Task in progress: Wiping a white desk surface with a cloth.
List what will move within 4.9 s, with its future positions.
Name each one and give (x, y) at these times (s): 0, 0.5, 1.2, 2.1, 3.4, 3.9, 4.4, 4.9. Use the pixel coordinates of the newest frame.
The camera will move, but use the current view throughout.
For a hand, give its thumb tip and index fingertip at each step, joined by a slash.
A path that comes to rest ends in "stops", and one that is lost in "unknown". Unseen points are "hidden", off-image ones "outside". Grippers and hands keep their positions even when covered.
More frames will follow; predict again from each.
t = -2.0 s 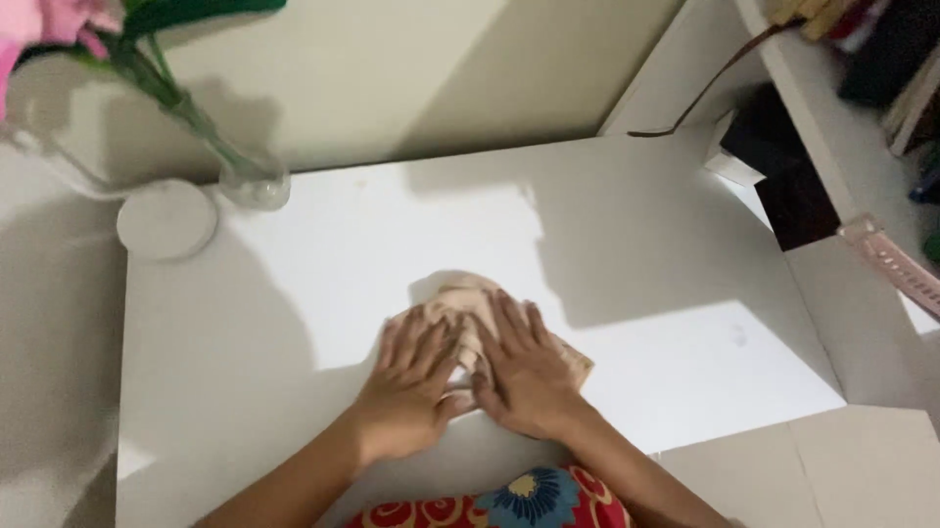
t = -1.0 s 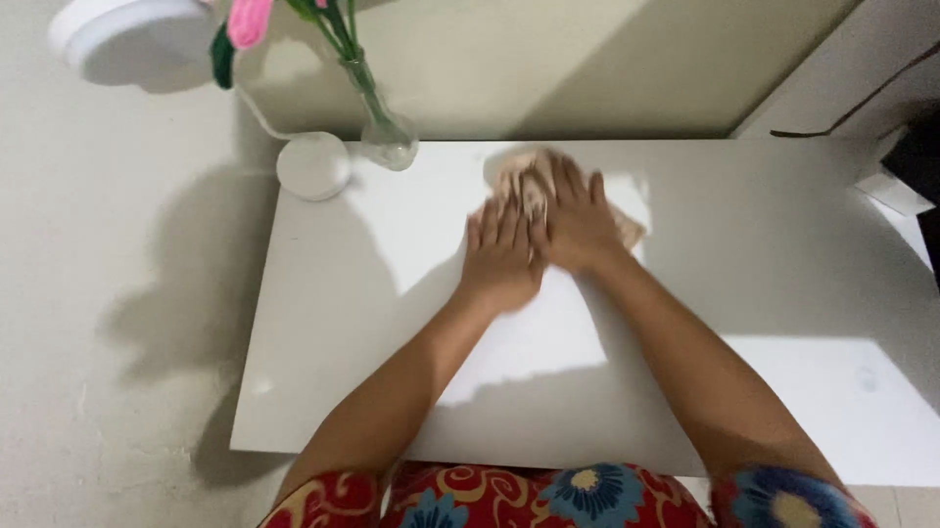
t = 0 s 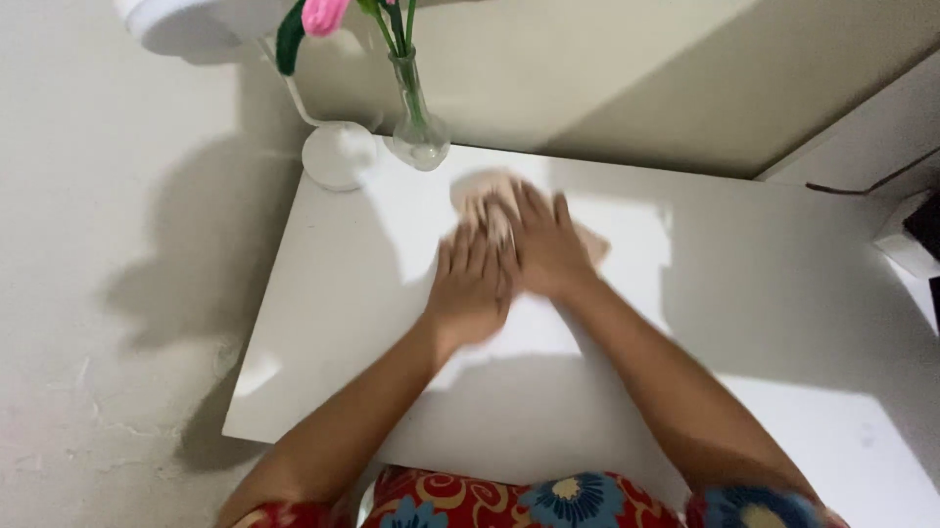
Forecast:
beige cleaning cloth: (511, 229) (487, 243) (650, 320) (572, 231) (687, 223) (794, 233) (557, 217) (837, 276)
left hand: (513, 281)/(497, 236) (489, 303)/(475, 251) (608, 372)/(598, 299) (555, 289)/(539, 238) (667, 276)/(660, 224) (785, 276)/(779, 219) (558, 278)/(535, 224) (817, 320)/(818, 259)
right hand: (497, 249)/(495, 198) (466, 265)/(462, 208) (627, 339)/(656, 282) (555, 245)/(570, 191) (640, 238)/(661, 185) (760, 221)/(804, 182) (549, 240)/(548, 187) (812, 273)/(859, 235)

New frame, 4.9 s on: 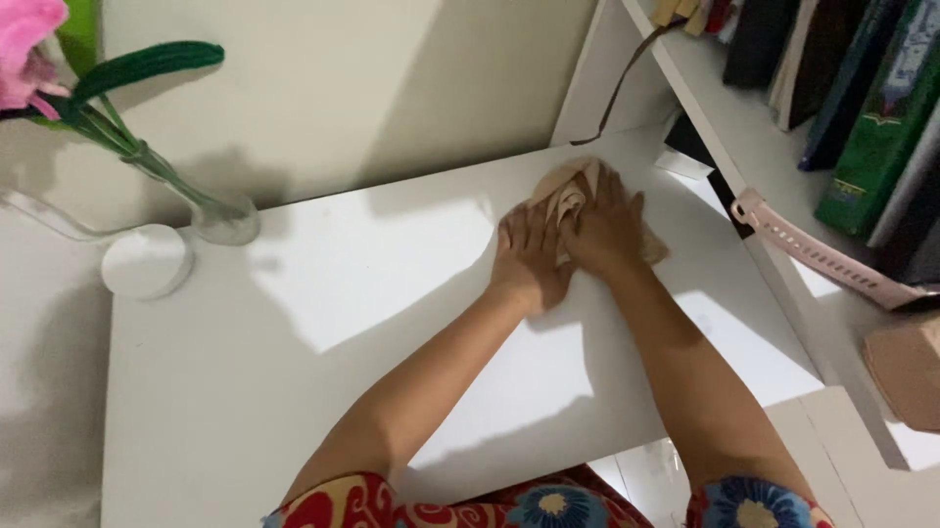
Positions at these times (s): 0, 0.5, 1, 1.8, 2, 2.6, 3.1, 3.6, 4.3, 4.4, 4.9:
beige cleaning cloth: (580, 217) (603, 189) (532, 199) (517, 261) (326, 255) (270, 284) (291, 316) (417, 268) (584, 241) (498, 232) (252, 316)
left hand: (574, 262)/(557, 210) (580, 226)/(570, 183) (511, 244)/(497, 207) (500, 323)/(492, 275) (323, 322)/(308, 285) (298, 344)/(258, 308) (307, 381)/(282, 331) (402, 350)/(392, 296) (567, 274)/(583, 233) (468, 257)/(462, 203) (276, 388)/(244, 343)
right hand: (568, 221)/(586, 176) (582, 186)/(616, 148) (510, 196)/(543, 156) (498, 258)/(517, 207) (320, 270)/(329, 218) (266, 292)/(257, 251) (278, 315)/(266, 274) (400, 283)/(400, 233) (573, 242)/(588, 204) (498, 240)/(514, 200) (243, 334)/(223, 279)

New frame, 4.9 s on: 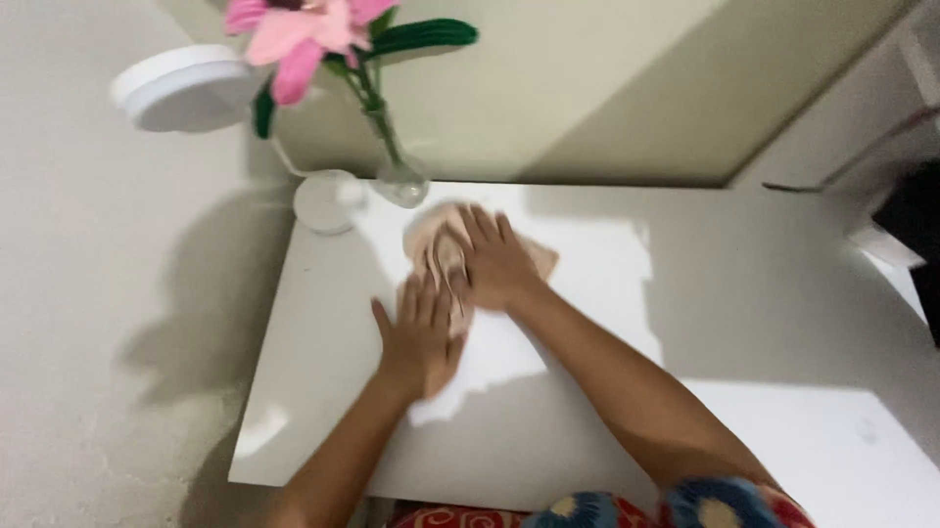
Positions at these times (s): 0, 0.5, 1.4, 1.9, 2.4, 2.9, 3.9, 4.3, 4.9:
beige cleaning cloth: (461, 264) (401, 302) (449, 341) (519, 341) (573, 304) (714, 327) (729, 223) (607, 225) (470, 233)
left hand: (463, 334)/(447, 285) (393, 311)/(362, 264) (468, 409)/(437, 352) (505, 397)/(488, 344) (578, 373)/(560, 307) (695, 387)/(687, 318) (699, 259)/(688, 200) (595, 270)/(576, 218) (485, 297)/(454, 249)
right hand: (451, 277)/(446, 224) (401, 326)/(401, 273) (440, 367)/(423, 309) (509, 378)/(518, 312) (547, 347)/(571, 274) (683, 353)/(728, 307) (707, 232)/(747, 196) (594, 238)/(620, 191) (469, 262)/(472, 209)

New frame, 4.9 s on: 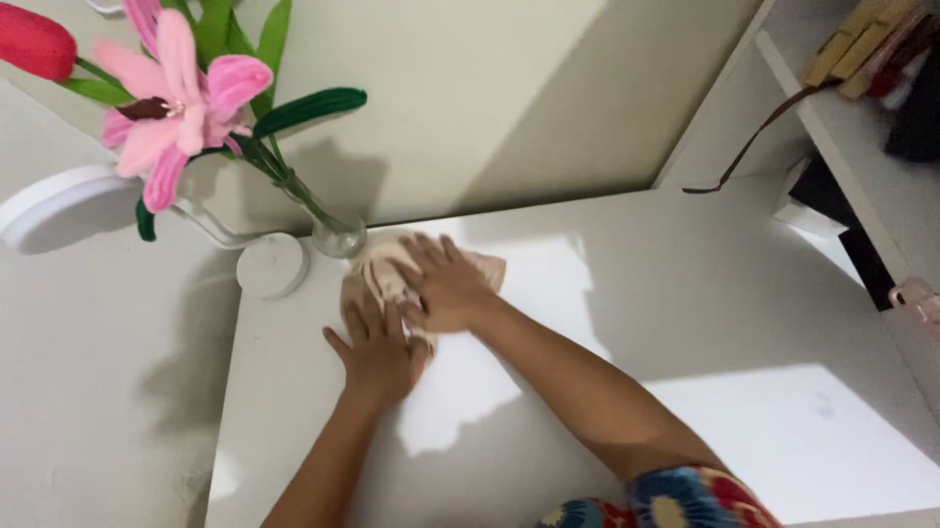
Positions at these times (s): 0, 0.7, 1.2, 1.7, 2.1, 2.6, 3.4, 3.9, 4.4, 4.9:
beige cleaning cloth: (405, 285) (646, 281) (677, 233) (422, 286) (524, 279) (434, 384) (372, 338) (395, 324) (363, 341) (310, 383)
left hand: (430, 345)/(394, 302) (611, 321)/(603, 269) (655, 269)/(642, 226) (425, 353)/(398, 304) (512, 333)/(490, 284) (456, 451)/(426, 379) (390, 401)/(349, 349) (424, 392)/(388, 338) (387, 399)/(333, 337) (359, 438)/(305, 390)
right hand: (407, 314)/(403, 261) (624, 283)/(653, 243) (645, 230)/(706, 197) (408, 301)/(423, 243) (497, 290)/(520, 235) (419, 432)/(411, 356) (361, 368)/(362, 305) (395, 331)/(389, 283) (370, 360)/(365, 298) (312, 426)/(270, 365)

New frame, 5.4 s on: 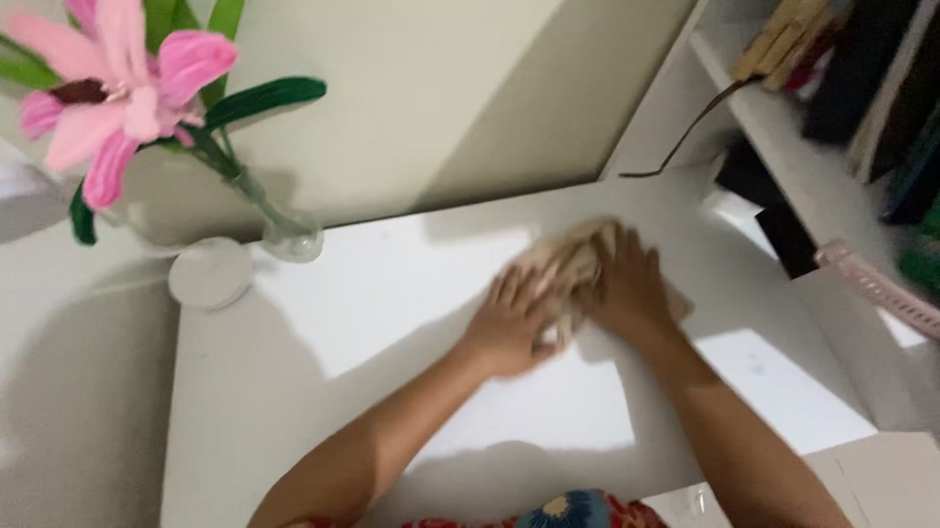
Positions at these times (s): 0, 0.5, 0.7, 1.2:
beige cleaning cloth: (582, 285) (639, 256) (628, 243) (418, 251)
left hand: (564, 342)/(564, 287) (649, 314)/(632, 238) (639, 309)/(612, 240) (463, 315)/(420, 266)
right hand: (570, 287)/(592, 238) (623, 249)/(648, 205) (613, 234)/(636, 198) (385, 266)/(389, 216)

